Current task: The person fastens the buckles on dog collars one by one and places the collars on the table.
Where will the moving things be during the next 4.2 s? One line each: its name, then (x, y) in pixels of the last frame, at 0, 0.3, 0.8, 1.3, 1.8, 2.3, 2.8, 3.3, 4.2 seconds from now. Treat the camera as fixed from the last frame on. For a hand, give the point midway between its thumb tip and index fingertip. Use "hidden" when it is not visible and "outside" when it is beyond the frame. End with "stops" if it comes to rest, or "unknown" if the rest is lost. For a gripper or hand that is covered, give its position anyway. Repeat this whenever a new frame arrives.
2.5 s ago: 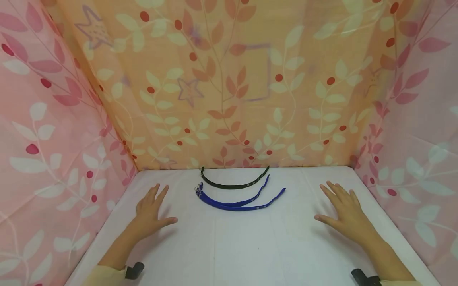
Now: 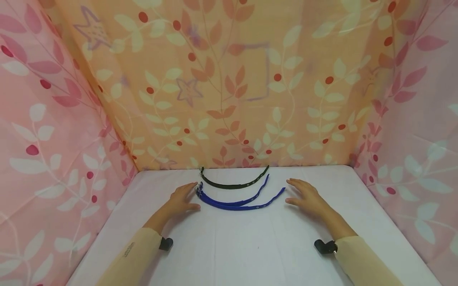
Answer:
blue dog collar: (240, 208) (240, 208) (239, 209) (239, 212) (238, 214) (237, 216) (238, 219) (243, 210) (252, 227)
left hand: (197, 195) (198, 194) (197, 196) (193, 200) (189, 204) (185, 206) (184, 206) (194, 199) (211, 189)

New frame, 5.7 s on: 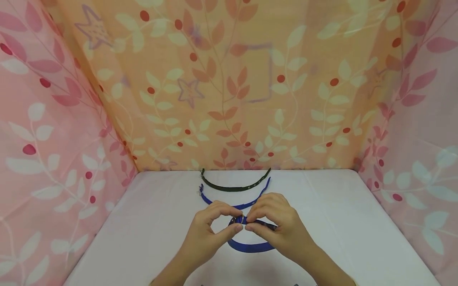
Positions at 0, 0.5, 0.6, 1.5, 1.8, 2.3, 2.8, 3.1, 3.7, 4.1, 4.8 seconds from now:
blue dog collar: (250, 247) (252, 251) (249, 252) (241, 232) (243, 232) (246, 233) (247, 236) (247, 235) (248, 231) (245, 234) (253, 243)
left hand: (241, 222) (239, 223) (237, 221) (228, 211) (235, 214) (242, 222) (233, 213) (234, 213) (231, 211) (233, 213) (249, 227)
right hand: (246, 227) (244, 229) (243, 228) (250, 220) (248, 221) (246, 224) (248, 220) (247, 220) (248, 217) (247, 220) (253, 216)

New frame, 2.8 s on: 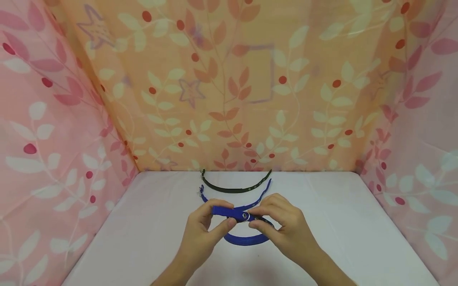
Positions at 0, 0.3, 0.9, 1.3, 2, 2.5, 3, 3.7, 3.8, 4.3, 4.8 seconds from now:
blue dog collar: (245, 238) (245, 236) (247, 233) (244, 236) (252, 244) (249, 244) (246, 241) (242, 245) (242, 246) (240, 244) (240, 236)
left hand: (232, 214) (233, 214) (230, 212) (232, 214) (248, 229) (246, 224) (246, 223) (242, 220) stops
right hand: (248, 221) (246, 221) (248, 218) (246, 221) (252, 218) (254, 210) (257, 210) (263, 217) (261, 218) (252, 220) (249, 218)

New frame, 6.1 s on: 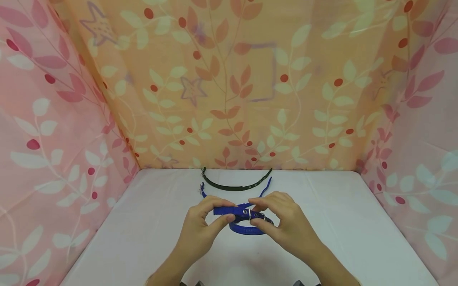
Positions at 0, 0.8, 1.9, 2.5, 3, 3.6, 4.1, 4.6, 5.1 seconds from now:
blue dog collar: (247, 227) (251, 229) (250, 238) (247, 239) (244, 239) (241, 245) (242, 248) (243, 230) (236, 220)
left hand: (234, 212) (243, 217) (244, 216) (244, 221) (242, 218) (241, 217) (243, 221) (239, 217) (226, 206)

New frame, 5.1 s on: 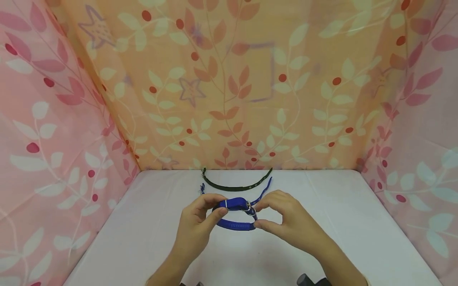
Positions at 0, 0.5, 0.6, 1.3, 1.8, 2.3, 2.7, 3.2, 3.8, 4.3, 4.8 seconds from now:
blue dog collar: (235, 221) (239, 209) (240, 208) (243, 204) (247, 207) (246, 209) (245, 204) (236, 197) (210, 207) (195, 214) (189, 217)
left hand: (226, 207) (222, 203) (221, 203) (223, 202) (227, 204) (228, 206) (225, 201) (215, 195) (192, 206) (179, 214) (175, 215)
right hand: (253, 220) (258, 213) (259, 211) (263, 207) (265, 208) (262, 209) (261, 204) (254, 196) (226, 206) (208, 212) (200, 219)

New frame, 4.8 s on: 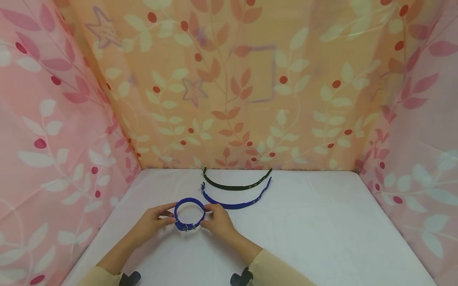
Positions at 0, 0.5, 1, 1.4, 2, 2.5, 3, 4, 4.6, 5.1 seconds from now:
left hand: (176, 213) (174, 214) (174, 218) (173, 218) (171, 214) (180, 202) (191, 193) (201, 184) stops
right hand: (201, 217) (198, 216) (198, 217) (198, 219) (213, 215) (241, 198) (260, 189) (273, 181) (269, 181) (268, 183)

